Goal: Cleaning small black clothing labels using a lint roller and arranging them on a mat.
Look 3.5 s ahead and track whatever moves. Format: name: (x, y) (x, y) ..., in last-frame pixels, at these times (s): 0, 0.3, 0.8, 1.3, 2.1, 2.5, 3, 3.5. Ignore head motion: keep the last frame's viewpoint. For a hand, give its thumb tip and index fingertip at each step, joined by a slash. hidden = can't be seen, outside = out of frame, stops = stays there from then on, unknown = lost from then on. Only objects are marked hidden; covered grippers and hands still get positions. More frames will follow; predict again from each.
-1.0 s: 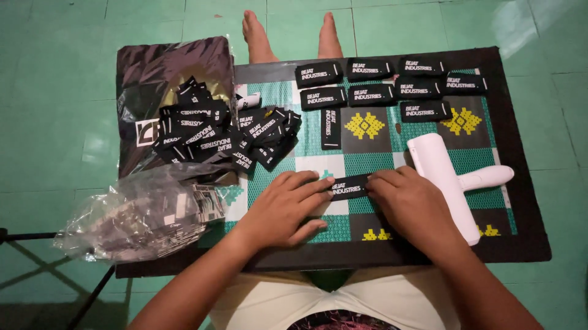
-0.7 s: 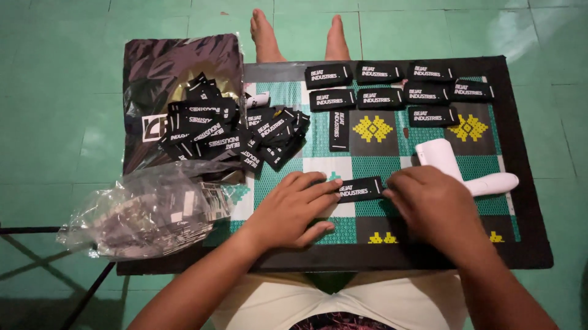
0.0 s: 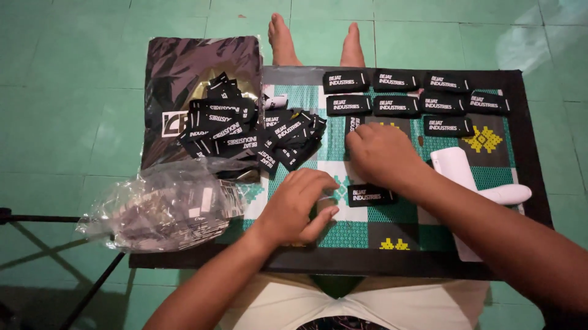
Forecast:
black clothing label with white text: (354, 133) (330, 168) (307, 209) (293, 207) (337, 244) (349, 239) (350, 211) (360, 178)
black clothing label with white text: hidden hidden (291, 133) (274, 125) (341, 222) (357, 234) (360, 194) (366, 166)
left hand: (337, 210)/(337, 186) (326, 188)/(322, 164) (286, 208)/(298, 202) (276, 207)/(286, 194) (330, 246)/(338, 220) (351, 217)/(347, 210) (351, 189)/(350, 189) (365, 164)/(358, 164)
right hand: (357, 148)/(360, 146) (348, 172)/(347, 169) (310, 153)/(312, 139) (289, 135)/(296, 135) (352, 231)/(353, 228) (357, 246)/(361, 245) (380, 202)/(372, 179) (370, 180)/(364, 171)

